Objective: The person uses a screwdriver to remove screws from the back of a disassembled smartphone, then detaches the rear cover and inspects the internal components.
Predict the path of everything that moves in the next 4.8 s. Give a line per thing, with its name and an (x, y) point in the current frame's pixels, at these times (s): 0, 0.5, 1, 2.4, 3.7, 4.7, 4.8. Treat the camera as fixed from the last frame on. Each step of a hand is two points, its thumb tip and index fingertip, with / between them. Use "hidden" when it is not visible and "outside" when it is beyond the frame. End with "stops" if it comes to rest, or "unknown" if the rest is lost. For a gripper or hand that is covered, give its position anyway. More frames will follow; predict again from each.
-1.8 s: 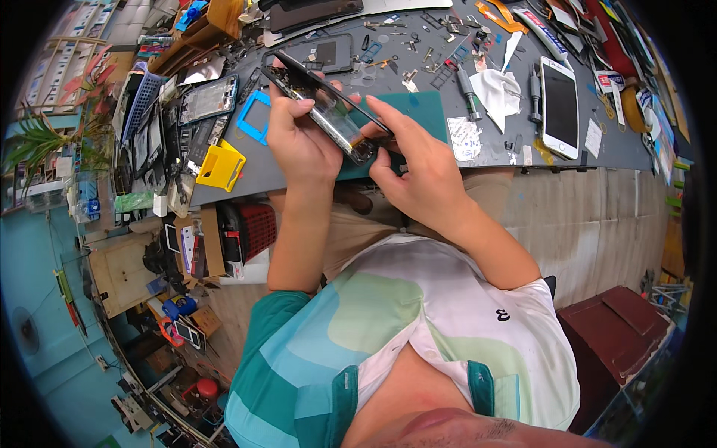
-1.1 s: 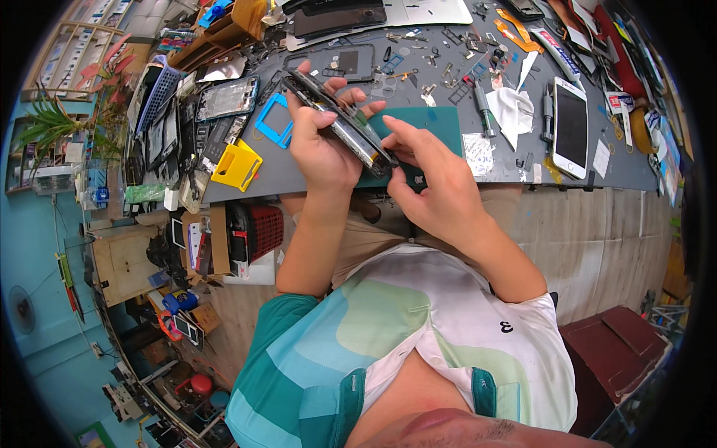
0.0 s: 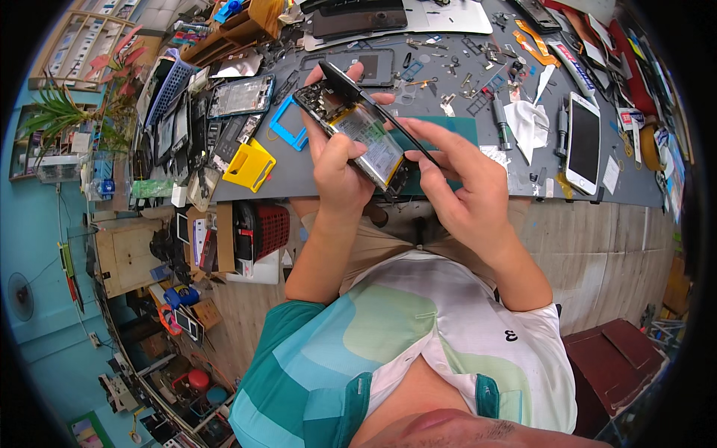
opened black smartphone: (361, 134) (354, 123) stops
left hand: (354, 144)/(322, 66) (372, 148)/(320, 66) (371, 146)/(322, 68) (369, 145)/(324, 63) (369, 143)/(317, 67) (376, 157)/(313, 71) (375, 158)/(313, 71)
right hand: (423, 162)/(413, 128) (406, 143)/(372, 113) (401, 127)/(367, 101) (378, 111)/(371, 91) (399, 133)/(365, 105) (403, 143)/(358, 111) (404, 142)/(358, 110)

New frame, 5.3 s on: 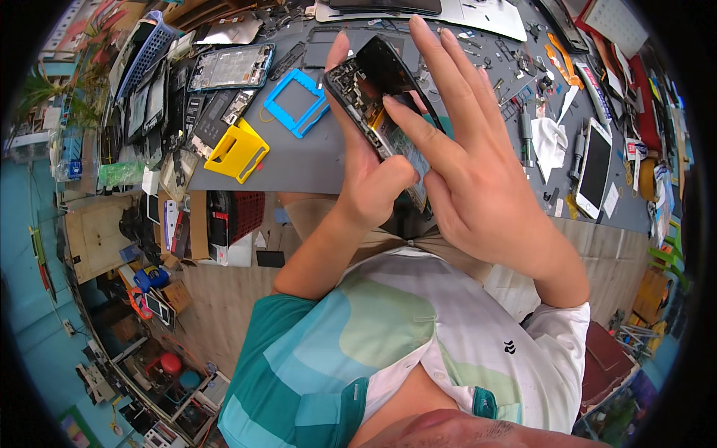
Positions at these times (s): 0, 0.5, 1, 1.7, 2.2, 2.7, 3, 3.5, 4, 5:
opened black smartphone: (383, 116) (378, 117) (379, 117) (397, 114) (411, 116) (404, 114) stops
left hand: (402, 165)/(338, 43) (404, 167)/(332, 44) (404, 168)/(346, 40) (337, 108)/(360, 34) (353, 107)/(362, 26) (357, 106)/(359, 26) (363, 106)/(362, 28) (371, 104)/(365, 29) (378, 100)/(367, 28) (382, 103)/(363, 35)
right hand: (449, 144)/(400, 105) (437, 144)/(386, 108) (434, 170)/(377, 117) (440, 160)/(397, 101) (456, 154)/(420, 86) (454, 151)/(417, 86) (454, 152)/(418, 89) (449, 152)/(415, 92) (446, 155)/(412, 98) (435, 151)/(407, 101)

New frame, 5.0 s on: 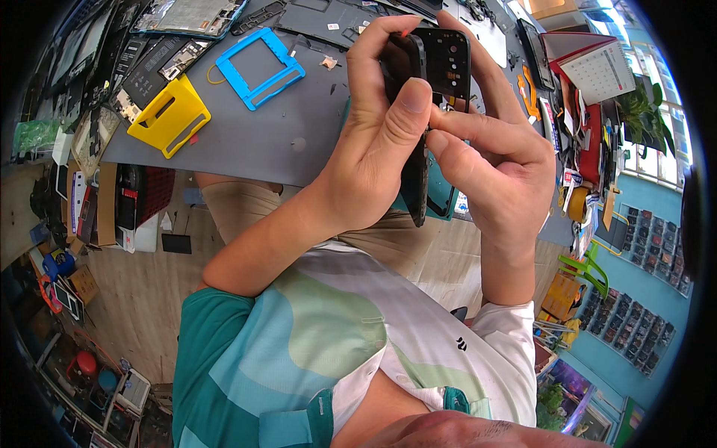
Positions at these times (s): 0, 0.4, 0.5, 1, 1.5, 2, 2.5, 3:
left hand: (414, 95)/(407, 13) (416, 87)/(408, 12) (418, 94)/(412, 13) (419, 87)/(409, 12) (417, 81)/(410, 15) (429, 86)/(417, 13) (430, 84)/(420, 33) (435, 80)/(420, 23)
right hand: (439, 160)/(428, 100) (447, 157)/(435, 100) (445, 154)/(433, 100) (440, 161)/(429, 106) (438, 145)/(427, 98) (438, 136)/(429, 92) (451, 135)/(435, 92) (451, 131)/(434, 88)

